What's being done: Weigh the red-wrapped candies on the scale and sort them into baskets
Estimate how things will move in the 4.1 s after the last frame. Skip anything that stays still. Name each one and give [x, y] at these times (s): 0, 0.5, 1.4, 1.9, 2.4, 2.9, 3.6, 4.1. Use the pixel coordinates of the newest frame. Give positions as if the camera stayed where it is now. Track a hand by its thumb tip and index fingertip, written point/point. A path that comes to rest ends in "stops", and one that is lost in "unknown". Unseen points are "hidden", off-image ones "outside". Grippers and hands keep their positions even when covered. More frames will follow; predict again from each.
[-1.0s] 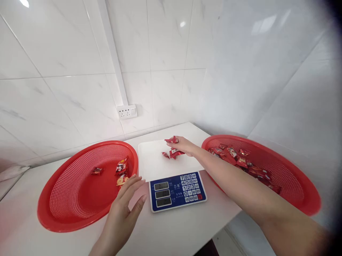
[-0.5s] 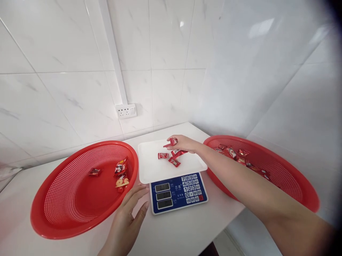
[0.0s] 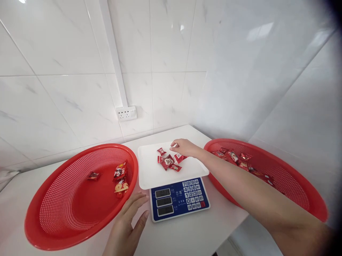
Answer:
left hand: [146, 210]/[150, 198] [146, 213]/[150, 200] [148, 215]/[151, 202] [149, 217]/[153, 205] [152, 216]/[155, 204] [162, 245]/[166, 242] [174, 247]/[179, 234] [174, 241]/[177, 229]
right hand: [170, 149]/[171, 148] [168, 166]/[163, 160] [184, 157]/[179, 149] [181, 160]/[176, 156] [174, 167]/[170, 165] [211, 167]/[206, 166] [247, 190]/[244, 191] [252, 200]/[239, 190]

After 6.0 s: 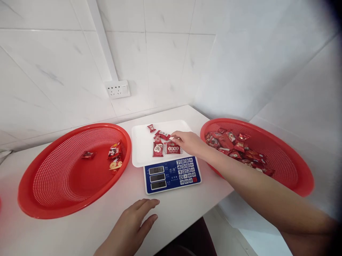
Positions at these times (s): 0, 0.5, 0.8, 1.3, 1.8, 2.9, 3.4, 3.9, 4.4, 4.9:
left hand: [154, 214]/[160, 204] [151, 214]/[158, 203] [149, 216]/[156, 205] [147, 219]/[155, 208] [151, 218]/[158, 207] unknown
right hand: [173, 139]/[169, 139] [170, 143]/[166, 143] [156, 143]/[151, 142] [160, 135]/[149, 132] [163, 134]/[153, 133] [211, 155]/[203, 148] [231, 167]/[224, 157] [245, 177]/[236, 165] [246, 185]/[240, 167] [244, 190]/[234, 171]

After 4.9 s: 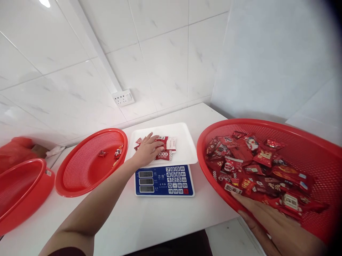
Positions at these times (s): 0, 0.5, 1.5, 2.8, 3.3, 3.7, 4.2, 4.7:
red candy packet with white circles: [164, 154] [164, 154] [164, 154] [158, 150] [159, 155] stops
red plastic basket: hidden hidden hidden hidden [43, 177] [61, 169] [85, 160] [85, 160]
left hand: [163, 148]/[163, 143] [157, 145]/[157, 144] [145, 166]/[149, 156] [153, 155]/[154, 138] [109, 155]/[106, 141] unknown
right hand: [242, 218]/[230, 190] [242, 219]/[230, 196] [216, 196]/[212, 180] [163, 151]/[160, 142] [158, 155]/[159, 147] [160, 154]/[160, 144] [167, 163]/[168, 151] [176, 166]/[175, 153]

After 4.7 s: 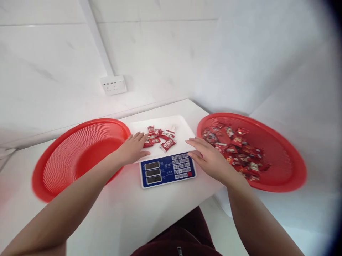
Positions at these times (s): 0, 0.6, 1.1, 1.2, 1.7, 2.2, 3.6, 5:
handful of small red-wrapped candies: [153, 137] [153, 137] [154, 135] [154, 134] [158, 132] [161, 130] [94, 160] [94, 160]
white and red candy packet: [171, 130] [171, 130] [171, 130] [171, 130] [171, 130] [172, 126] [113, 140] [113, 140]
left hand: [149, 152]/[147, 135] [151, 154]/[151, 137] [153, 148]/[160, 142] [149, 148]/[157, 145] [144, 143]/[142, 128] [178, 139]/[175, 132] [148, 173]/[149, 152] [148, 179]/[150, 164]
right hand: [190, 152]/[185, 141] [215, 160]/[211, 148] [209, 161]/[207, 150] [209, 162]/[207, 150] [210, 163]/[206, 151] [212, 162]/[207, 152] [237, 164]/[235, 139] [171, 124]/[170, 122]

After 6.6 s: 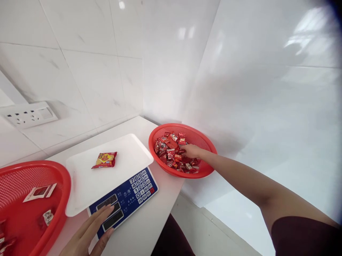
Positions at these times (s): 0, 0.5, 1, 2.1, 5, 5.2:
orange and red wrapped candies: hidden [179, 162] [178, 142] [100, 184] stops
red candy packet with white label: hidden hidden [180, 139] [126, 153] stops
red candy packets with checkered edges: hidden hidden hidden hidden [176, 134] [147, 146]
left hand: [104, 230]/[110, 208] [102, 233]/[107, 211] [94, 241]/[98, 220] [90, 255]/[99, 229] [109, 243]/[112, 221] [106, 245]/[110, 223]
right hand: [182, 155]/[179, 154] [181, 173]/[173, 160] [175, 144]/[174, 141] [124, 153]/[117, 145] [169, 141]/[169, 137] [139, 154]/[141, 153]

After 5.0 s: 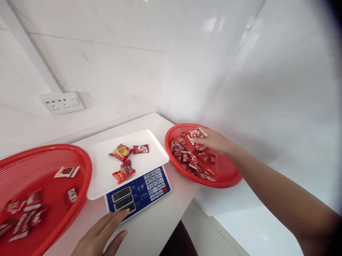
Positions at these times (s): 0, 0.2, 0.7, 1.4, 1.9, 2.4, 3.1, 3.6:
orange and red wrapped candies: [124, 172] [124, 172] [124, 172] [124, 172] [124, 172] [127, 172] [140, 225] [144, 255]
red candy packets with checkered edges: [197, 134] [164, 142] [144, 154] [144, 157] stops
left hand: [124, 232]/[128, 211] [122, 234]/[126, 214] [106, 244]/[115, 220] [108, 251]/[118, 225] [129, 247]/[136, 231] [129, 184]/[129, 172] [145, 209]/[146, 199] [150, 231]/[150, 227]
right hand: [190, 141]/[190, 137] [158, 151]/[160, 149] [137, 160]/[138, 153] [153, 158]/[143, 147] [174, 209]/[166, 197] [172, 204]/[164, 194] [169, 219]/[158, 198] [156, 239]/[146, 231]

